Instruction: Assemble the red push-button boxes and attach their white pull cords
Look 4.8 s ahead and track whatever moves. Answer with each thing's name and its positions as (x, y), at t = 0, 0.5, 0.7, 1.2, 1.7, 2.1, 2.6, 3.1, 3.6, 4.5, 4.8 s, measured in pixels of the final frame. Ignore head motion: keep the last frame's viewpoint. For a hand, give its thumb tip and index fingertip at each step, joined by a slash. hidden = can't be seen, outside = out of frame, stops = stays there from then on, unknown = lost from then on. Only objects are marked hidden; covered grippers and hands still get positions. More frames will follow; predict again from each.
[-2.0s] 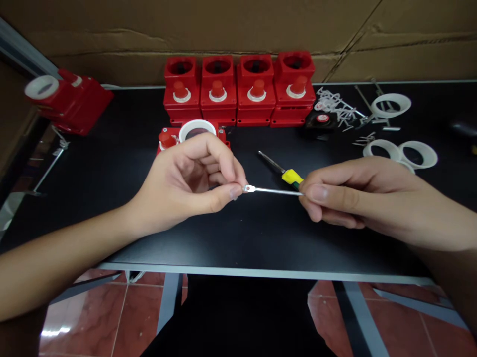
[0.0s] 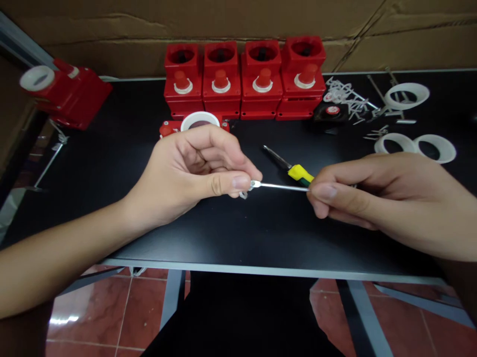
small metal T-shaped hammer: (294, 188) (290, 189) (290, 191) (290, 192) (287, 190) (289, 177) (278, 194) (277, 199) stops
white pull cord: (244, 193) (242, 194) (248, 192) (243, 193) (245, 193) (237, 171) (258, 199) (269, 216) (272, 183) (263, 194) (262, 194)
left hand: (272, 190)/(237, 174) (262, 194)/(243, 182) (259, 195)/(245, 194) (247, 185)/(252, 196) (241, 185)/(246, 187) (245, 169)/(208, 170) (263, 203)/(247, 205) (260, 220)/(268, 214) (255, 198)/(263, 203) (261, 197)/(274, 201) (256, 206)/(267, 205)
right hand: (303, 197)/(322, 225) (297, 197)/(314, 223) (293, 200)/(315, 228) (287, 203)/(315, 230) (283, 200)/(312, 227) (289, 182)/(302, 206) (272, 203)/(266, 193) (257, 222)/(263, 229) (271, 179)/(278, 174) (268, 196)/(265, 190) (267, 194)/(271, 198)

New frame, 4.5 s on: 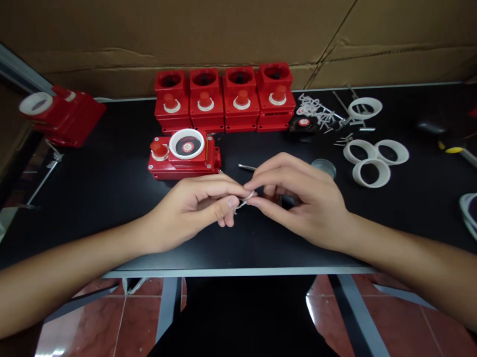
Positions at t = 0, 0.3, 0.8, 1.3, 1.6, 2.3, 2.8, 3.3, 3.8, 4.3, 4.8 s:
white pull cord: (245, 199) (246, 199) (247, 197) (248, 203) (245, 196) (248, 193) (240, 190) (235, 189) (238, 199) (239, 198) (238, 193)
left hand: (243, 201)/(256, 205) (241, 210)/(252, 209) (235, 204)/(247, 205) (235, 217)/(237, 223) (235, 211)/(230, 215) (236, 207)/(237, 214) (232, 201)/(246, 201) (229, 193)/(238, 195) (237, 204)/(236, 210) (237, 204)/(236, 212) (236, 198)/(238, 207)
right hand: (250, 200)/(246, 196) (250, 199)/(253, 202) (255, 194)/(258, 193) (262, 193)/(256, 201) (257, 186)/(249, 191) (253, 189)/(249, 188) (245, 187)/(241, 194) (248, 200)/(253, 222) (247, 197)/(248, 215) (241, 196)/(244, 202) (243, 196)/(233, 201)

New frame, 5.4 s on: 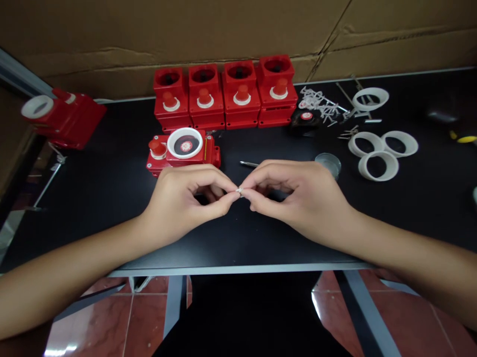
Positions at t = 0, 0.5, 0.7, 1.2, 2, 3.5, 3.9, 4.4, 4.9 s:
white pull cord: (239, 191) (239, 194) (239, 195) (222, 175) (238, 197) (243, 193) (247, 201) stops
left hand: (239, 197)/(240, 202) (233, 197)/(241, 199) (228, 200)/(239, 205) (225, 209)/(244, 206) (252, 199)/(233, 191) (237, 205)/(242, 187) (241, 207)/(236, 176) (242, 210)/(238, 180) (239, 209)/(240, 185)
right hand: (241, 195)/(241, 202) (227, 201)/(245, 207) (223, 207)/(245, 209) (221, 207)/(244, 212) (246, 193)/(242, 205) (256, 189)/(254, 196) (242, 205)/(239, 207) (250, 205)/(252, 213) (252, 203)/(251, 212)

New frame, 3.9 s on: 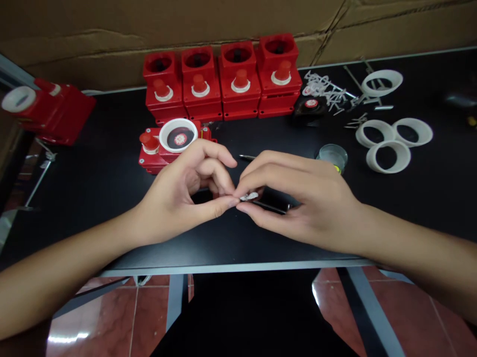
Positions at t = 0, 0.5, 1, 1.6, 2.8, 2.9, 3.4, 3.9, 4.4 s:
small metal T-shaped hammer: (267, 205) (267, 205) (267, 205) (267, 205) hidden hidden (253, 197) (239, 190) (228, 192)
white pull cord: (247, 197) (246, 200) (243, 200) (248, 200) (241, 202) (239, 202) (228, 185) (211, 185) (194, 193)
assembled red button box with white ring: (175, 146) (175, 146) (175, 146) (175, 146) (175, 146) (175, 146) (177, 152) (153, 154) (124, 156)
left hand: (240, 204)/(234, 171) (241, 207)/(236, 176) (238, 206)/(239, 181) (239, 205)/(233, 213) (225, 203)/(219, 218) (225, 202)/(221, 215) (205, 158)/(202, 142) (192, 162)/(198, 161) (166, 165)/(173, 164)
right hand: (241, 201)/(238, 204) (249, 201)/(252, 210) (252, 199)/(251, 209) (253, 197)/(249, 206) (245, 193)/(254, 204) (245, 194)/(250, 199) (266, 200)/(273, 206) (250, 192)/(250, 190) (245, 198)/(236, 190)

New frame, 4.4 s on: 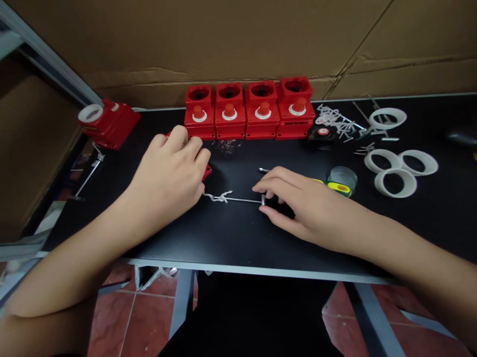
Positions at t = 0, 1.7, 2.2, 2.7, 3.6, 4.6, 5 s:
small metal T-shaped hammer: (244, 200) (162, 168) stops
white pull cord: (217, 197) (131, 148) stops
assembled red button box with white ring: (177, 162) (137, 120) (143, 115) (149, 109) stops
assembled red button box with white ring: (110, 124) (110, 124) (108, 120) (106, 117) (117, 114) stops
left hand: (196, 171)/(200, 171) (158, 141)/(152, 141) unknown
right hand: (262, 206)/(254, 198) (256, 223)/(246, 222) (256, 225)/(248, 224) (255, 226)/(249, 224) (256, 227)/(251, 223) (401, 90)/(359, 104) (440, 76)/(406, 77)

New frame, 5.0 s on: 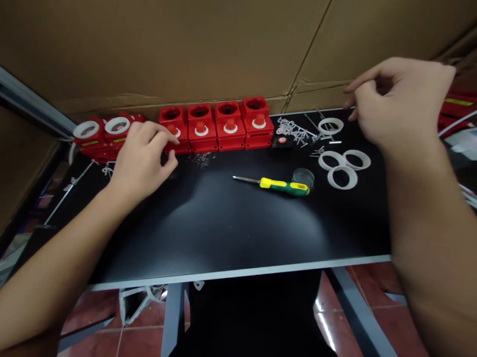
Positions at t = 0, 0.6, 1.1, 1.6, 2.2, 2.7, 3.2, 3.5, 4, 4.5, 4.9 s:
red box lid with push button: (173, 124) (173, 124) (169, 127) (165, 126) (155, 121) (161, 133) (162, 146) (178, 151) (213, 170) (234, 200) (243, 201)
red box base: (178, 148) (180, 147) (174, 149) (172, 146) (169, 147) (174, 147) (173, 163) (188, 169) (214, 188) (208, 164) (208, 164)
white plastic ring: (330, 126) (330, 126) (334, 125) (333, 125) (344, 120) (343, 106) (323, 94) (319, 97) (291, 118) (274, 131) (259, 162)
left hand: (176, 150)/(180, 145) (177, 156)/(180, 134) (176, 155)/(176, 134) (166, 145)/(172, 132) (166, 139)/(155, 115) (170, 147)/(169, 138) (155, 163)/(171, 143) (171, 167)/(184, 151) (208, 186)/(218, 169) (224, 217)/(249, 200) (229, 220)/(244, 203)
right hand: (357, 95)/(336, 96) (340, 113)/(336, 119) (343, 123)/(343, 127) (335, 131)/(332, 127) (347, 120)/(340, 128) (348, 114)/(337, 115) (326, 106)/(313, 110) (319, 110)/(308, 114) (295, 131)/(289, 133) (282, 142)/(275, 146) (268, 173)/(264, 177)

